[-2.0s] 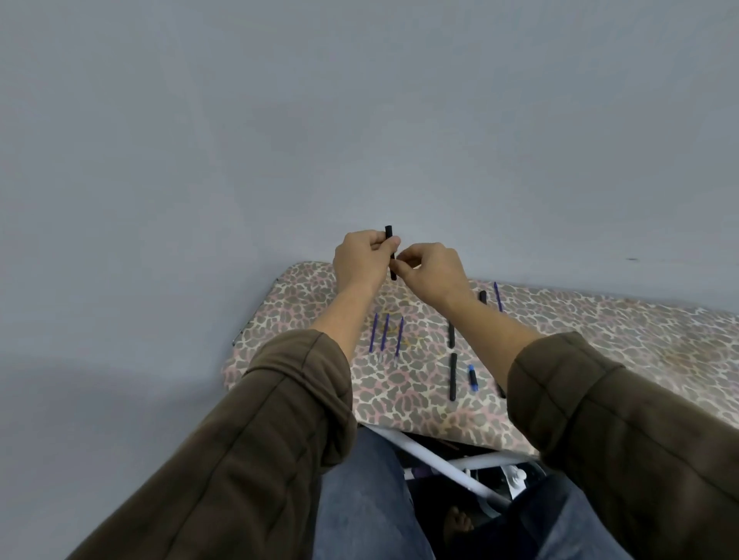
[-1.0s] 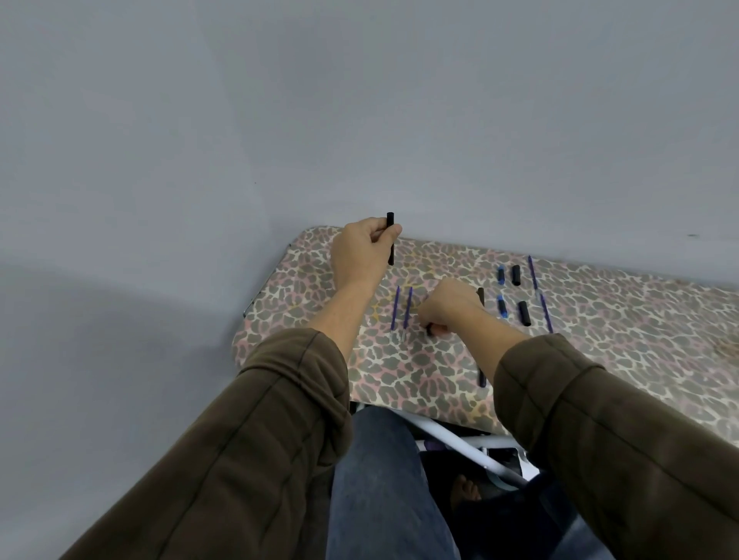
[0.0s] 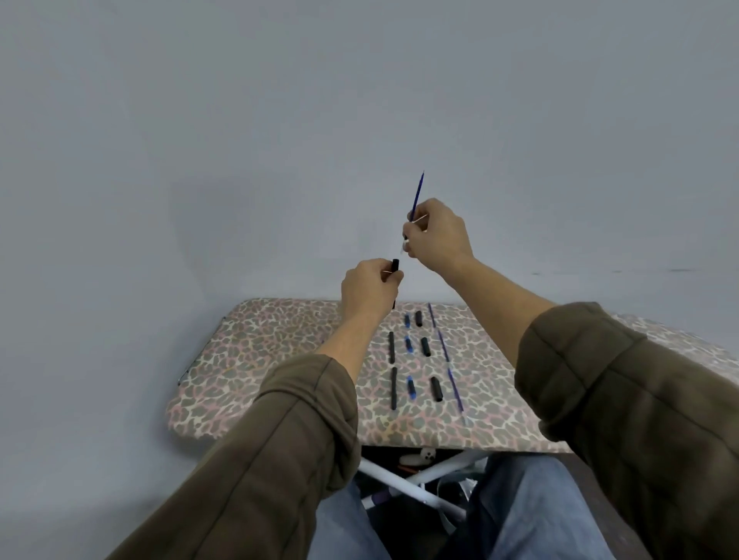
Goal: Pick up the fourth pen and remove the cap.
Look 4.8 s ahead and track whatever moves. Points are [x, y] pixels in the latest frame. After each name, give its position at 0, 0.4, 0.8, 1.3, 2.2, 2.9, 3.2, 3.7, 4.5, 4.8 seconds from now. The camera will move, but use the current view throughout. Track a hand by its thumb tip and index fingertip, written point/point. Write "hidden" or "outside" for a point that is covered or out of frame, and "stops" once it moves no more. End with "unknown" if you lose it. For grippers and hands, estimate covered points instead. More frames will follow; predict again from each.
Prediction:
black pen barrel: [394, 283] [416, 285] [413, 283] [393, 290] [373, 286] [375, 281] [385, 279] [394, 276] [393, 267] [394, 269]
blue ink refill: [413, 210] [433, 216] [420, 237] [395, 262] [374, 263] [372, 250] [385, 245] [396, 238] hidden hidden
blue-tipped black pen grip: [406, 321] [406, 321] [406, 321] [406, 321] hidden [390, 222] [388, 209] [400, 209] [393, 224] [395, 228]
left hand: [399, 272]/[399, 271] [420, 272]/[419, 271] [418, 269]/[419, 272] [398, 278]/[397, 279] [377, 279]/[376, 277] [377, 271]/[370, 249] [388, 267]/[382, 244] [397, 261]/[392, 237] [396, 252]/[391, 237] [397, 254]/[397, 255]
right hand: [416, 227]/[414, 222] [432, 233]/[429, 227] [421, 250]/[418, 246] [397, 249]/[403, 257] [412, 311]/[411, 309] [392, 226]/[391, 225] [392, 212]/[389, 210] [405, 213]/[401, 210] [396, 227]/[393, 222] [397, 236]/[398, 236]

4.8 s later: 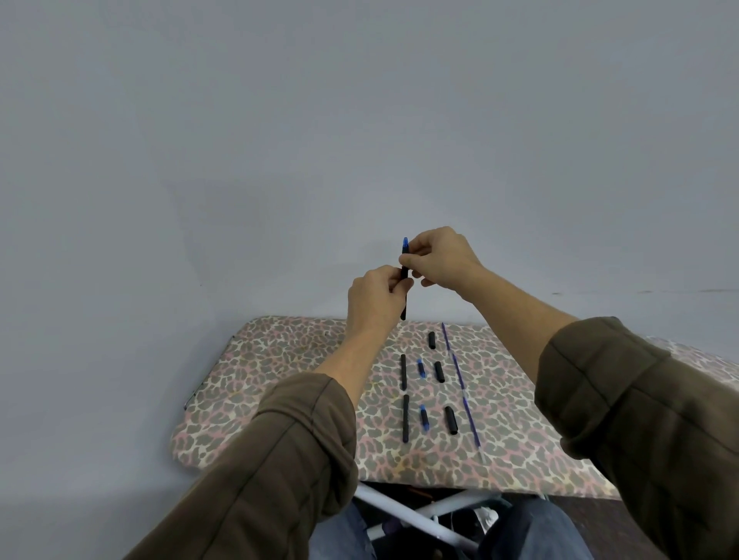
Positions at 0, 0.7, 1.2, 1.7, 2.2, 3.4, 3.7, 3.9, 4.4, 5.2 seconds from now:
blue-tipped black pen grip: [405, 253] [409, 259] [406, 261] [413, 258] [416, 259] [415, 258] [417, 259] stops
right hand: [408, 260]/[409, 260] [407, 257]/[416, 261] [405, 259]/[411, 261] [413, 256]/[416, 253] [412, 247]/[414, 252] [415, 247]/[418, 253] [414, 249]/[420, 254] [420, 248]/[419, 253] stops

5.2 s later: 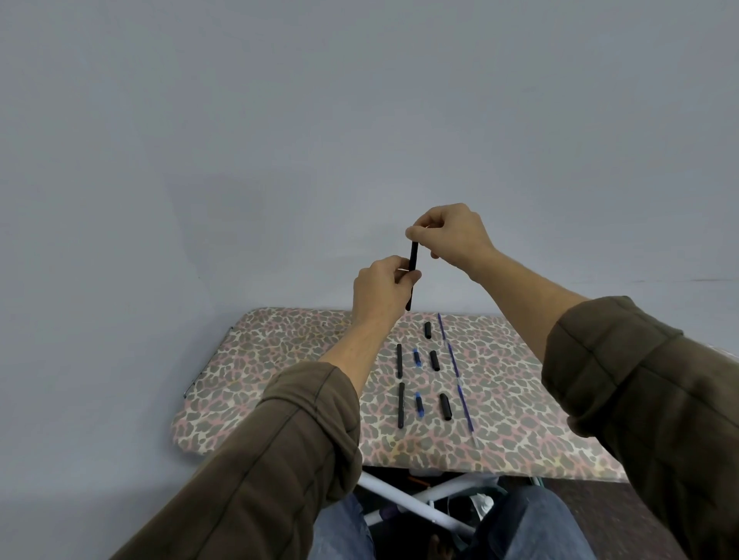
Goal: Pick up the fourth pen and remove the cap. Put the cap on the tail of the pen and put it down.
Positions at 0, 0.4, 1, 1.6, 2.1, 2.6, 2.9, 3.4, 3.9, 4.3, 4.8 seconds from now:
black pen barrel: [410, 285] [411, 285] [412, 285] [413, 286] [413, 286] [413, 285] [414, 286] [401, 287] [398, 288] [397, 296] [396, 297]
blue-tipped black pen grip: [415, 245] [417, 246] [416, 246] [418, 245] [417, 245] [416, 247] [416, 249] [400, 250] [400, 257] [399, 269] [399, 269]
black pen cap: [427, 330] [427, 330] [427, 330] [427, 330] [427, 330] [427, 330] [427, 330] [427, 330] [427, 330] [426, 328] [412, 283]
left hand: [415, 272]/[412, 268] [416, 272]/[413, 269] [417, 273]/[414, 268] [418, 273]/[415, 268] [418, 272]/[414, 269] [418, 273]/[415, 269] [418, 274]/[416, 270] [404, 274]/[396, 253] [403, 276]/[399, 260] [401, 285]/[397, 271] [401, 286]/[396, 272]
right hand: [414, 233]/[416, 239] [412, 233]/[418, 239] [406, 233]/[417, 241] [407, 228]/[419, 237] [411, 233]/[419, 241] [412, 234]/[420, 242] [409, 234]/[421, 244] [441, 261]/[434, 267] [432, 301]/[433, 301] [431, 315]/[432, 312] [412, 275]/[413, 277]

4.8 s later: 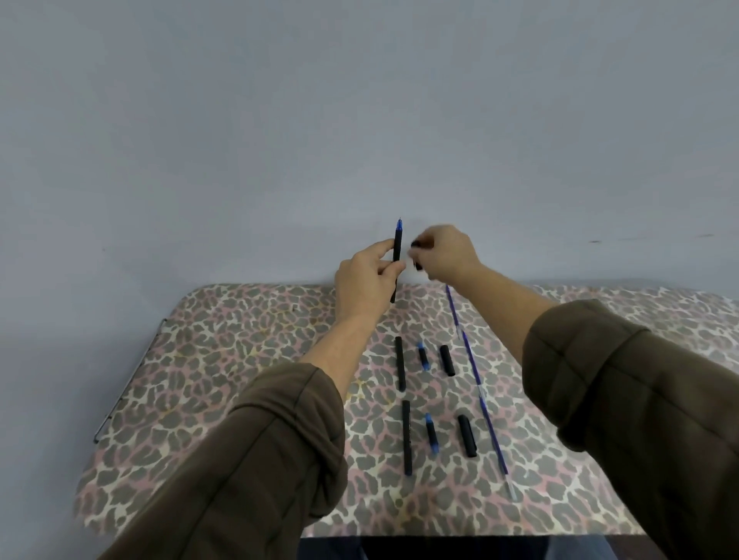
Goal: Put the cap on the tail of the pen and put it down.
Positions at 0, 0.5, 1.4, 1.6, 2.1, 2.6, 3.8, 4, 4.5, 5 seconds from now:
black pen barrel: [395, 277] [394, 285] [397, 272] [407, 264] [403, 265] [389, 276] [373, 323] stops
black pen cap: [417, 255] [405, 187] [392, 178] [398, 166] [405, 169] [388, 205] [370, 288] stops
left hand: [402, 262]/[394, 239] [401, 265]/[393, 237] [391, 240]/[402, 239] [393, 237]/[411, 232] [410, 226]/[404, 236] [394, 265]/[390, 279] [337, 286]/[347, 295] [331, 281]/[342, 290] [353, 297]/[360, 312] [348, 305]/[357, 325]
right hand: [416, 241]/[417, 243] [401, 178]/[399, 173] [381, 220]/[386, 131] [393, 207]/[391, 123] [408, 210]/[410, 124] [392, 254]/[390, 254] [377, 291]/[382, 299] [381, 291]/[387, 296] [417, 325]/[413, 335] [408, 344]/[408, 349]

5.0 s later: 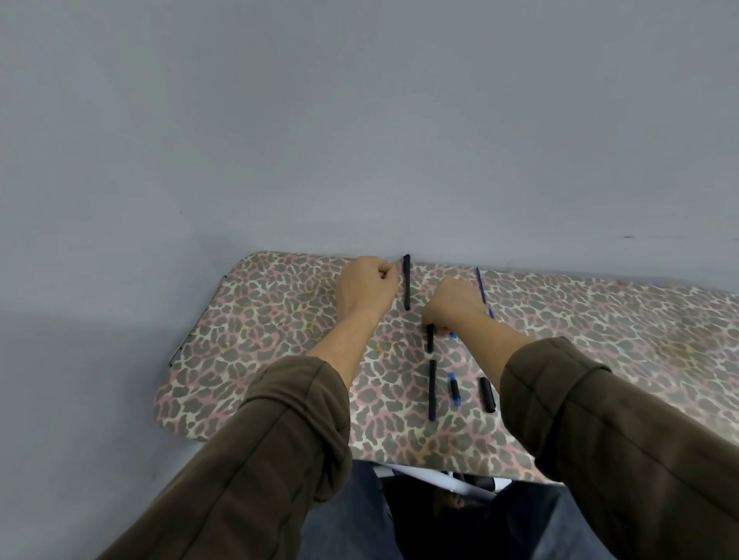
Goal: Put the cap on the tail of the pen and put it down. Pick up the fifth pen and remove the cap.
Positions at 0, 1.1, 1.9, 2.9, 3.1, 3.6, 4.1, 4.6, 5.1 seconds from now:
black pen barrel: [430, 333] [368, 242] [307, 256] [364, 249] [392, 246] [454, 247] stops
blue ink refill: [350, 346] [350, 346] [350, 346] [393, 266] [428, 234] [506, 141] [502, 150] [495, 159] [472, 210]
left hand: [388, 271]/[394, 288] [375, 241]/[377, 248] [313, 259]/[309, 250] [372, 253]/[370, 245] [401, 251]/[398, 244] [464, 253]/[458, 242] [467, 255]/[461, 244] [463, 254]/[457, 244] [461, 254]/[457, 245]
right hand: [437, 313]/[438, 316] [367, 235]/[368, 241] [359, 311]/[367, 327] [400, 267]/[402, 275] [437, 237]/[432, 230] [507, 150]/[499, 133] [499, 158]/[493, 145] [490, 170]/[483, 160] [468, 194]/[464, 194]

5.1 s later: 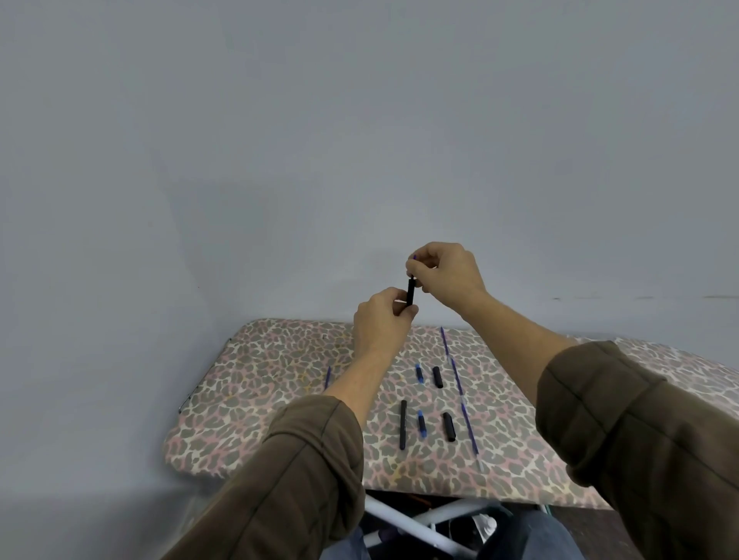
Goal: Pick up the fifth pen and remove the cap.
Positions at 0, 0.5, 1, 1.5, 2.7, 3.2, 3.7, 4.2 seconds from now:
black pen barrel: [409, 303] [395, 307] [383, 310] [389, 305] [402, 293] [400, 291] [410, 291] [417, 295]
blue ink refill: [412, 274] [397, 276] [383, 280] [389, 272] [405, 256] hidden hidden hidden
blue-tipped black pen grip: [419, 373] [419, 373] [412, 314] [404, 248] [407, 229] [403, 252] [411, 251] [420, 255]
left hand: [413, 307]/[411, 301] [400, 309]/[392, 286] [387, 312]/[378, 283] [394, 308]/[387, 273] [406, 295]/[400, 257] [404, 292]/[401, 285] [415, 293]/[411, 286] [422, 298]/[417, 289]
right hand: [412, 264]/[410, 265] [426, 335]/[426, 340] [421, 371]/[422, 363] [408, 246]/[408, 243] [412, 231]/[408, 225] [404, 252]/[405, 247] [409, 245]/[413, 246] [416, 244]/[423, 250]

